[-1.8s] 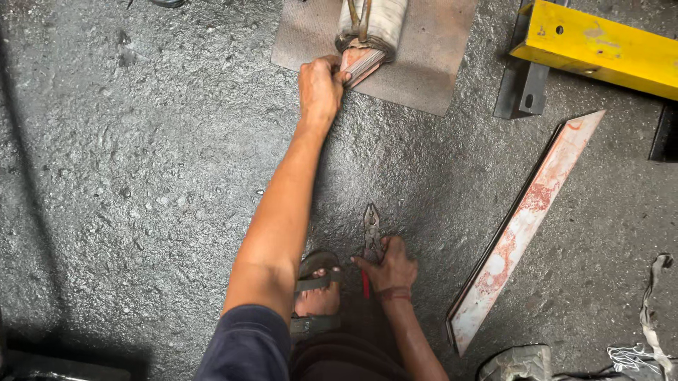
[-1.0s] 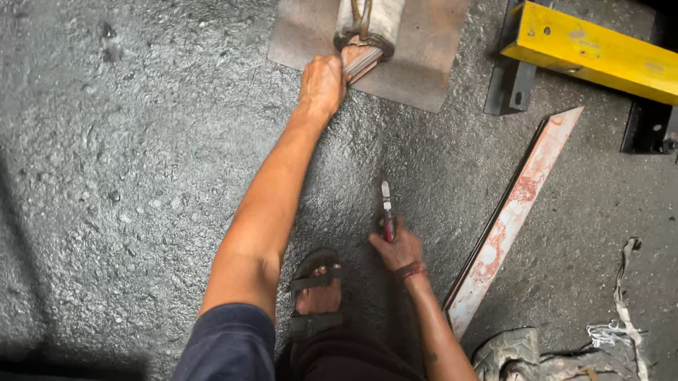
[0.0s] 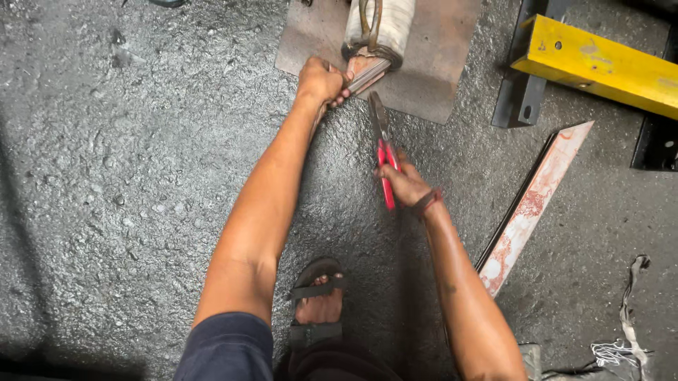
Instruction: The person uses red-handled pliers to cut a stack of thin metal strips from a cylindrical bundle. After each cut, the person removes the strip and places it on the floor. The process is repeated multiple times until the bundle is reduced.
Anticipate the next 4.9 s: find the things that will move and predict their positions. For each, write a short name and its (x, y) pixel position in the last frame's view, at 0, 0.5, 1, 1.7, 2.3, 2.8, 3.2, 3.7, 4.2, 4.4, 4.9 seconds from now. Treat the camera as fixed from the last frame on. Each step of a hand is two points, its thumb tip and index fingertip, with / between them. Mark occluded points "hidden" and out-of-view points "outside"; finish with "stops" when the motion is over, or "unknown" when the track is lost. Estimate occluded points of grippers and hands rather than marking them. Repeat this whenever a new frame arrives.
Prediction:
red-handled pliers: (383, 148) (376, 123) (366, 100) (344, 169) (412, 213) (416, 224) (416, 224) (396, 208) (465, 191) stops
tape-wrapped stack of metal strips: (366, 73) (362, 66) (369, 67) (358, 111) (362, 95) (360, 99) (359, 87) (358, 75) (353, 90) (348, 99) (340, 113)
left hand: (347, 73)/(345, 81) (342, 70)/(343, 76) (344, 81)/(344, 105) (351, 183)/(343, 194) (350, 65)/(351, 82) (380, 75)/(371, 75) (369, 59)/(363, 64) (345, 60)/(345, 67) (347, 61)/(345, 68) (345, 70)/(344, 78) (346, 75)/(347, 90)
right hand: (377, 170)/(388, 147) (380, 153)/(393, 128) (358, 132)/(373, 132) (329, 197)/(338, 199) (398, 220)/(428, 211) (458, 210)/(472, 199) (618, 246)/(647, 234) (379, 209)/(409, 193) (423, 174)/(451, 155) (398, 107)/(408, 103) (364, 82)/(363, 89)

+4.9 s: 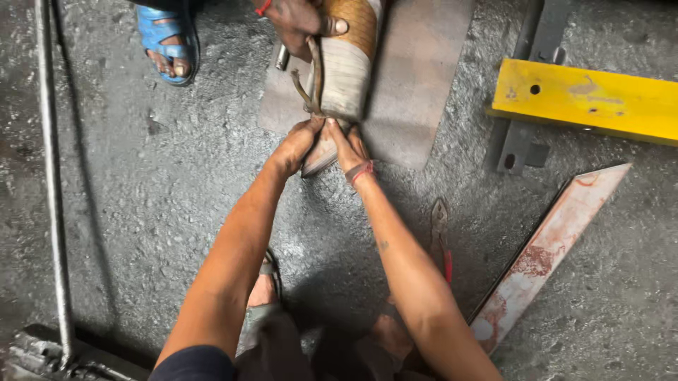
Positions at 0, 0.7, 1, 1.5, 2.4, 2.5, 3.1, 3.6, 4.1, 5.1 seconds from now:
tape-wrapped stack of metal strips: (322, 148) (340, 150) (344, 148) (340, 119) (347, 132) (351, 135) (345, 148) (343, 138) (352, 158) (345, 155)
left hand: (320, 114)/(331, 125) (334, 119)/(341, 126) (335, 116)/(338, 127) (329, 129)/(334, 146) (319, 110)/(329, 121) (330, 104)/(336, 112) (336, 120)/(338, 135) (334, 128)/(330, 139) (342, 175)/(332, 178) (356, 125)/(346, 143)
right hand: (332, 120)/(347, 120) (341, 121)/(345, 127) (344, 118)/(355, 131) (346, 125)/(357, 142) (372, 108)/(382, 119) (363, 97)/(359, 108) (325, 109)/(337, 110) (332, 122)/(338, 127) (337, 161)/(346, 173) (326, 181)/(330, 170)

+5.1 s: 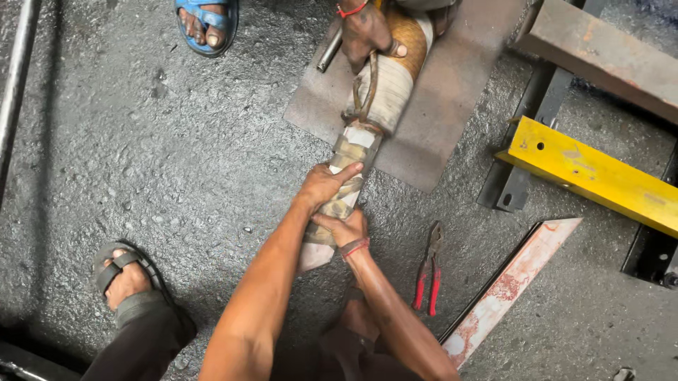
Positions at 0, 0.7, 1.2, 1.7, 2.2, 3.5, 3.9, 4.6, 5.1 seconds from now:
tape-wrapped stack of metal strips: (340, 195) (315, 233) (309, 257) (324, 269) (333, 265) (327, 254) (326, 256) (334, 230) (347, 228)
left hand: (359, 170)/(341, 181) (323, 256)/(308, 251) (301, 308)/(292, 302) (306, 329)/(296, 311) (305, 322)/(287, 305) (310, 309)/(285, 295) (311, 308)/(282, 288) (322, 275)/(305, 273) (321, 274)/(304, 272)
right hand: (317, 217)/(322, 205) (365, 170)/(369, 170) (318, 212)/(324, 208) (331, 236)/(335, 230) (344, 228)/(346, 225) (342, 211)/(346, 208) (342, 208)/(347, 207) (348, 173)/(353, 175) (344, 203)/(340, 200)

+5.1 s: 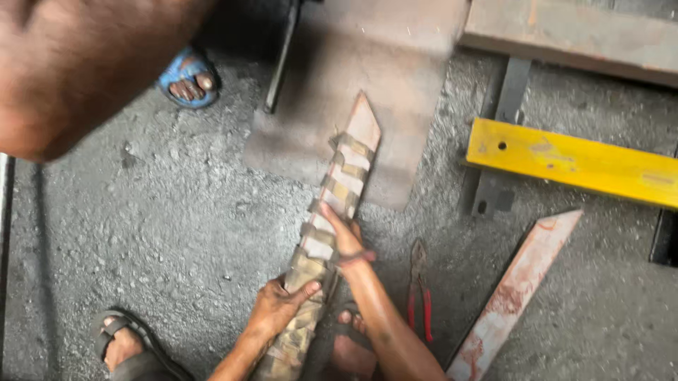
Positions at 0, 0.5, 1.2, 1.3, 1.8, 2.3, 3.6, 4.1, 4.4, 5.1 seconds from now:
red-handled pliers: (420, 288) (420, 288) (420, 288) (420, 288) (420, 288) (420, 288) (431, 228) (442, 229) (448, 230) (471, 204)
tape-wrapped stack of metal strips: (321, 243) (387, 187) (361, 62) (361, 40) (362, 41) (364, 17) stops
left hand: (315, 292)/(303, 292) (380, 241)/(355, 238) (377, 133)/(353, 156) (374, 91)/(361, 113) (370, 81)/(351, 112) (348, 80)/(325, 91) (315, 166)/(304, 161) (500, 142)/(496, 128) outside outside
right hand: (325, 218)/(327, 215) (375, 166)/(374, 157) (362, 63)/(367, 66) (369, 46)/(384, 51) (363, 137)/(364, 137) (362, 186)/(393, 174) (413, 250)/(439, 236) (419, 228)/(434, 226) (434, 248)/(454, 233) (459, 209)/(485, 198)

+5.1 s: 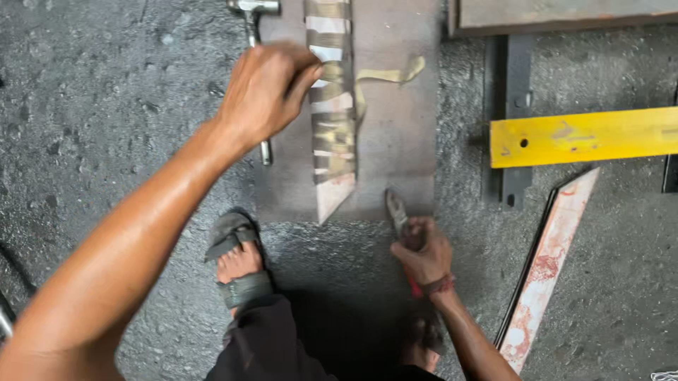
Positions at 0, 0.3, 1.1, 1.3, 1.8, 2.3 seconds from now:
red-handled pliers: (405, 238) (381, 215) (361, 211) stops
tape-wrapped stack of metal strips: (331, 74) (290, 106) (262, 117) (256, 115) (242, 123) (245, 102)
left hand: (319, 72)/(317, 68) (298, 174)/(302, 164) (290, 224)/(297, 215) (255, 299)/(252, 289) (260, 211)/(266, 204) (258, 153)/(263, 147)
right hand: (396, 248)/(414, 228) (370, 244)/(397, 230) (299, 192)/(306, 165) (271, 273)/(259, 262) (278, 228)/(290, 215) (269, 212)/(273, 197)

